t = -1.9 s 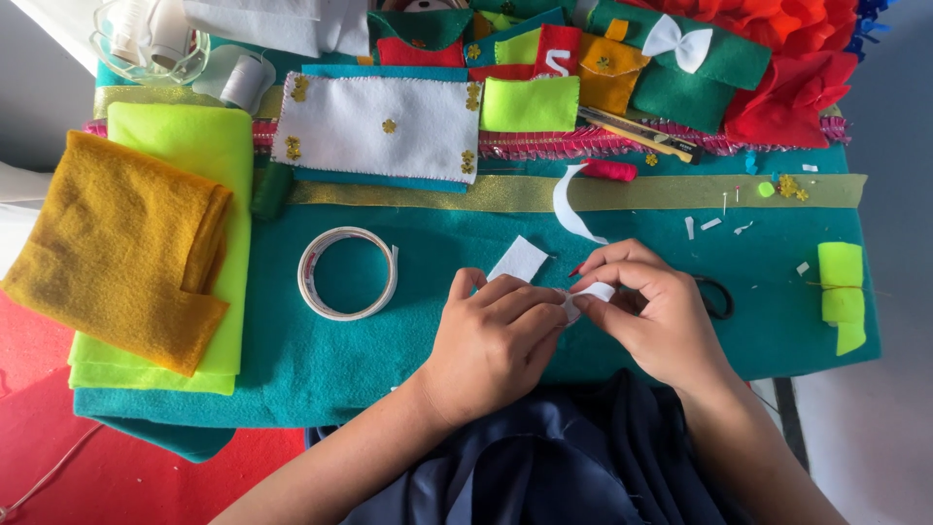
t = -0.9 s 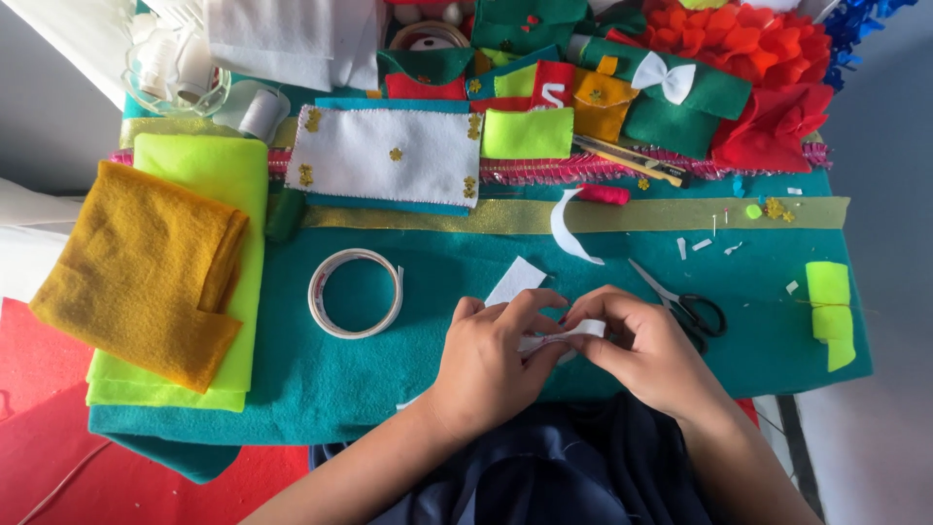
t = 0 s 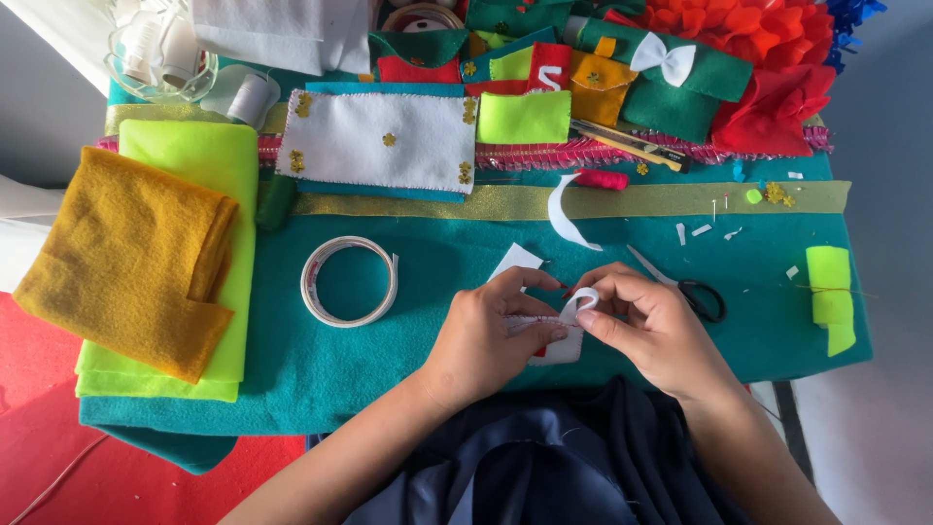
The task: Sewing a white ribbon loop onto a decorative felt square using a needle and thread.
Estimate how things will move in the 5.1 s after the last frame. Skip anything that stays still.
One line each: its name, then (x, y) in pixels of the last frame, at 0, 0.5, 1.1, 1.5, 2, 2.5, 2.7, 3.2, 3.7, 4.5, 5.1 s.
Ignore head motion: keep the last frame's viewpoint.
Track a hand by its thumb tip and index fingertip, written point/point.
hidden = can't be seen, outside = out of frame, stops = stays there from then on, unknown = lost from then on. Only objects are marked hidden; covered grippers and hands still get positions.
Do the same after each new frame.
black-handled scissors: (678, 287) (678, 287) (678, 287) (678, 287) (678, 287) (678, 287) (675, 291) (642, 316) (639, 311) (638, 312) (646, 306)
left hand: (558, 335)/(556, 294) (560, 320)/(561, 282) (560, 317)/(566, 262) (557, 310)/(564, 266) (570, 325)/(563, 262) (569, 322)/(565, 262) (570, 319)/(560, 257) (571, 328)/(565, 264) stops
right hand: (576, 317)/(579, 314) (579, 317)/(586, 316) (570, 322)/(575, 317) (577, 314)/(576, 306) (574, 317)/(580, 320) (641, 301)/(648, 300) (686, 327)/(703, 298) (667, 355)/(673, 321) (671, 355)/(671, 309) (670, 347)/(671, 314) (667, 346)/(673, 323)

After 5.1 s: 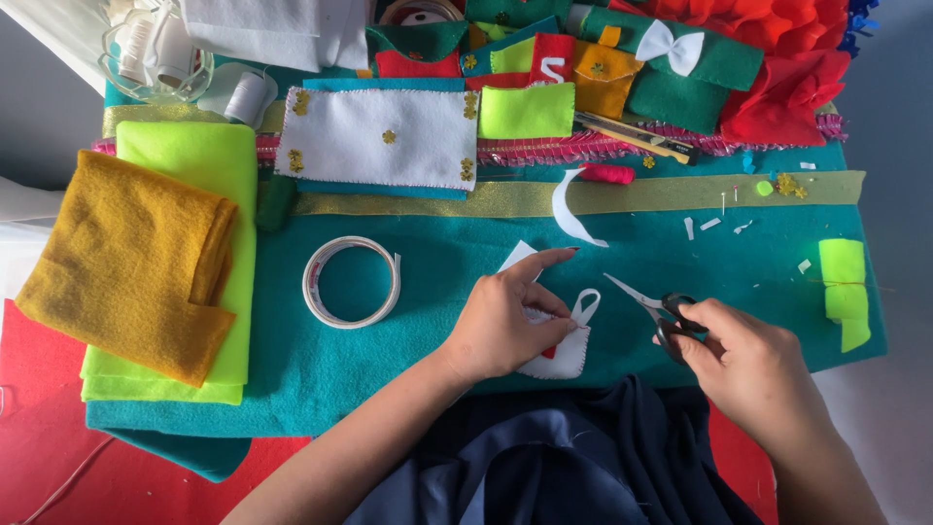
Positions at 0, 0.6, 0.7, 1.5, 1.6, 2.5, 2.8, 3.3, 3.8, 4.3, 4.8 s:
black-handled scissors: (657, 309) (648, 322) (646, 321) (644, 325) (649, 322) (636, 320) (635, 320) (644, 321) (643, 320) (710, 285) (713, 287)
left hand: (572, 325)/(575, 255) (574, 321)/(567, 241) (575, 322)/(566, 240) (572, 318)/(565, 240) (575, 320)/(564, 241) (572, 318)/(557, 236) (574, 320)/(557, 238) (573, 317)/(557, 237) (574, 318)/(554, 234) (553, 329)/(563, 234) (550, 346)/(562, 235)
right hand: (676, 343)/(682, 320) (676, 349)/(674, 309) (674, 348)/(672, 309) (647, 359)/(654, 341) (652, 357)/(656, 339) (660, 345)/(661, 311) (661, 340)/(662, 317) (665, 342)/(667, 309) (666, 344)/(670, 310) (737, 305)/(741, 293) (574, 341)/(575, 323)

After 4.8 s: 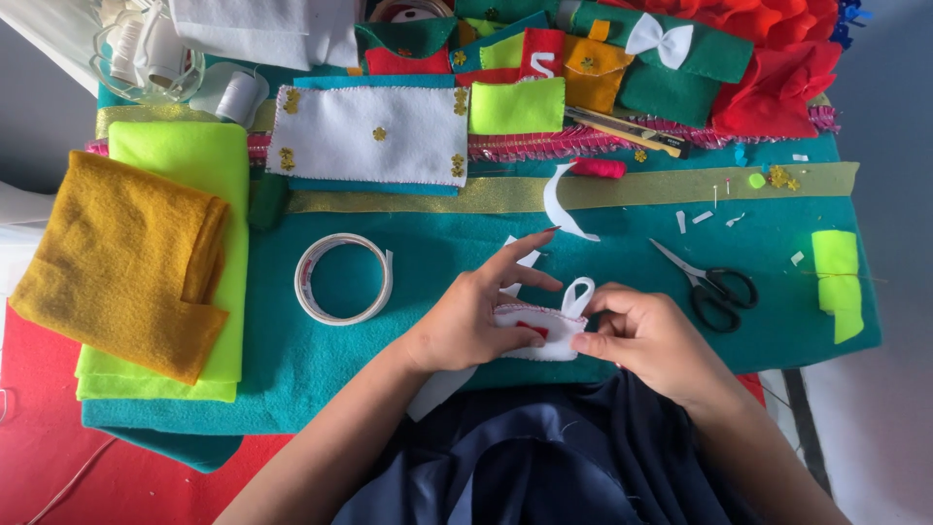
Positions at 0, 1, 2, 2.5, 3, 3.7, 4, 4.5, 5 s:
white felt square with red bow and loop: (541, 332) (553, 321) (561, 331) (580, 338) (583, 338) (581, 332) (554, 325) (548, 322) (557, 329)
left hand: (541, 342)/(550, 231) (529, 286)/(554, 277) (570, 333)/(569, 289) (578, 325)/(575, 321) (579, 323)/(581, 318) (572, 319)/(572, 314) (542, 294)/(546, 292) (542, 288)/(546, 285) (552, 302)/(557, 316)
right hand: (566, 336)/(567, 319) (606, 294)/(606, 306) (577, 320)/(581, 322) (594, 335)/(594, 303) (597, 328)/(596, 318) (597, 325)/(594, 317) (653, 289)/(644, 284) (665, 283)/(654, 299) (667, 287)/(662, 283)

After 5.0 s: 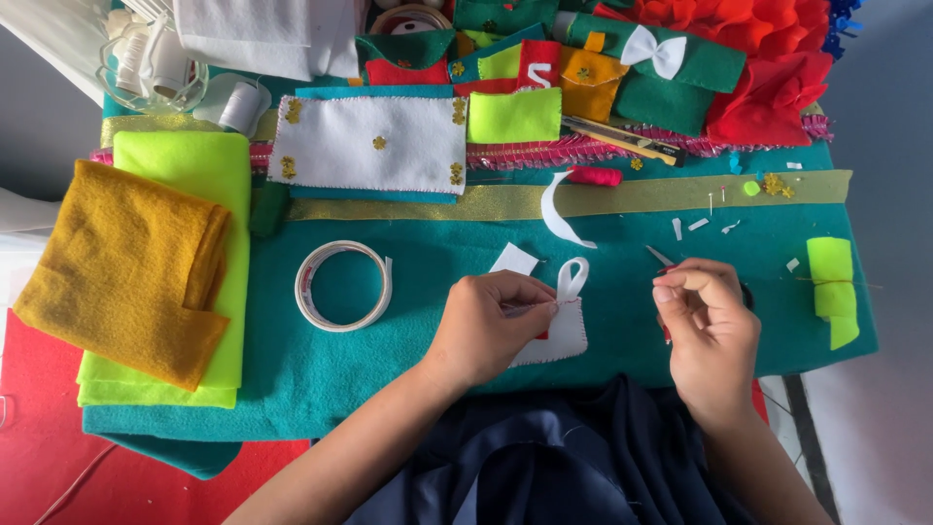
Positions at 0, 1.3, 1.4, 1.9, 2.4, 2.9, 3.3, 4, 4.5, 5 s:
pink-red thread spool: (593, 176) (593, 176) (593, 176) (606, 170) (566, 269) (551, 273) (543, 288) (541, 290) (549, 300) (547, 291)
left hand: (549, 305)/(554, 320) (556, 305)/(552, 304) (556, 306)/(552, 305) (556, 304)/(552, 303) (571, 286)/(567, 230) (558, 282)/(554, 258) (549, 284)/(548, 265) (539, 285)/(540, 274) (555, 307)/(548, 286) (539, 279)/(543, 276)
right hand: (662, 290)/(657, 287) (615, 244)/(618, 253) (626, 225)/(629, 224) (613, 185)/(620, 167) (589, 274)/(578, 258) (622, 254)/(617, 237) (616, 287)/(607, 313) (581, 306)/(585, 278) (637, 311)/(627, 328) (670, 286)/(650, 247)

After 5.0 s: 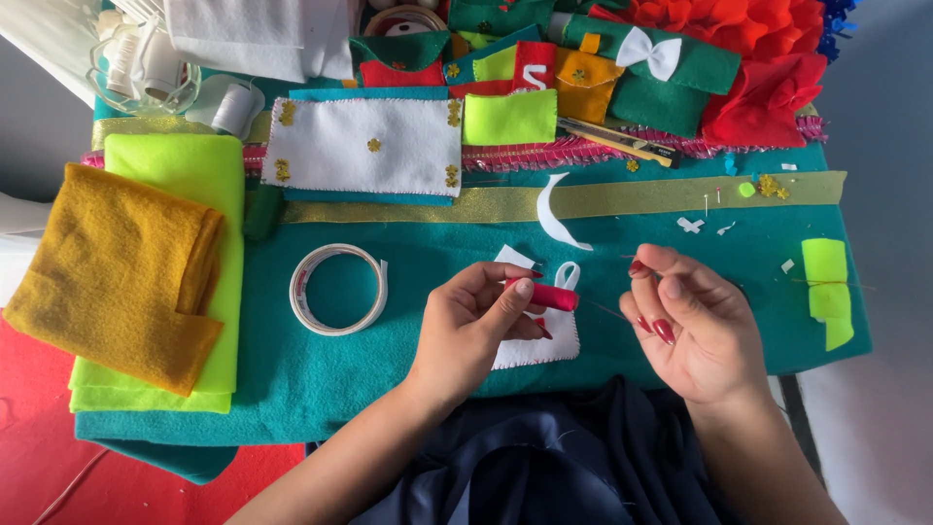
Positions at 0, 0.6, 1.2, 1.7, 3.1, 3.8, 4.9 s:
pink-red thread spool: (544, 295) (619, 230) stops
left hand: (535, 282)/(539, 280) (465, 187)/(464, 172) (485, 170)/(480, 165) (483, 161)/(476, 164) (503, 166)/(492, 166) (579, 261)/(550, 256) (545, 289)/(545, 312)
right hand: (667, 289)/(646, 250) (675, 245)/(689, 221) (743, 227)/(770, 207) (745, 232)/(777, 212) (728, 231)/(752, 210) (604, 270)/(606, 269) (723, 239)/(716, 239)

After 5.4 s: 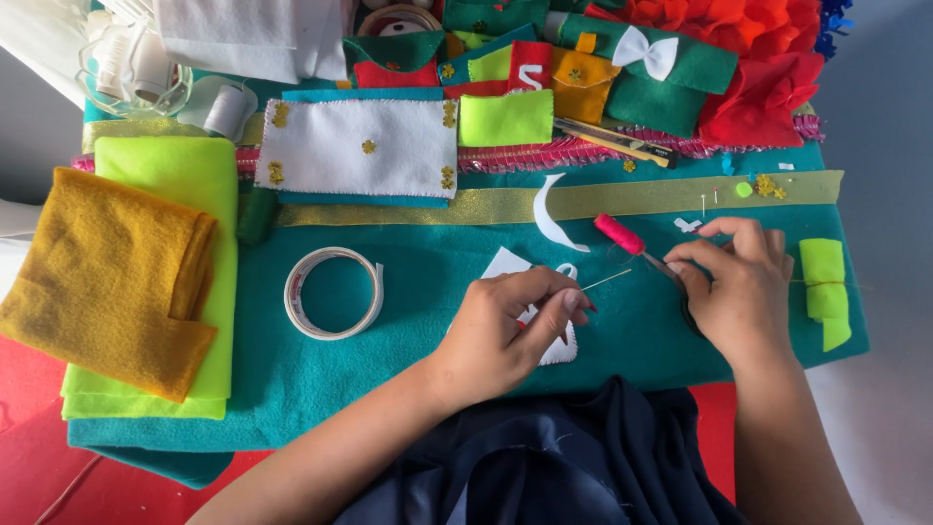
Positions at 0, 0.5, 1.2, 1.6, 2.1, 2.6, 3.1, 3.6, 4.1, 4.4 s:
sewing needle: (606, 279) (673, 295) (649, 263) (616, 231) (599, 230) (624, 255) (602, 245) (600, 247) (585, 242) (599, 270)
left hand: (573, 295)/(587, 309) (647, 297)/(649, 328) (627, 273)/(639, 300) (591, 251)/(613, 275) (578, 245)/(600, 271) (599, 269)/(615, 297) (577, 261)/(596, 285) (578, 262)/(598, 289) (562, 258)/(583, 268) (576, 292)/(593, 284)
right hand: (680, 262)/(672, 260) (681, 253)/(645, 273) (677, 250)/(646, 246) (631, 260)/(603, 251) (612, 266)/(605, 266) (657, 260)/(649, 181) (606, 269)/(589, 294) (591, 291)/(589, 289) (621, 272)/(609, 280) (639, 274)/(635, 278)

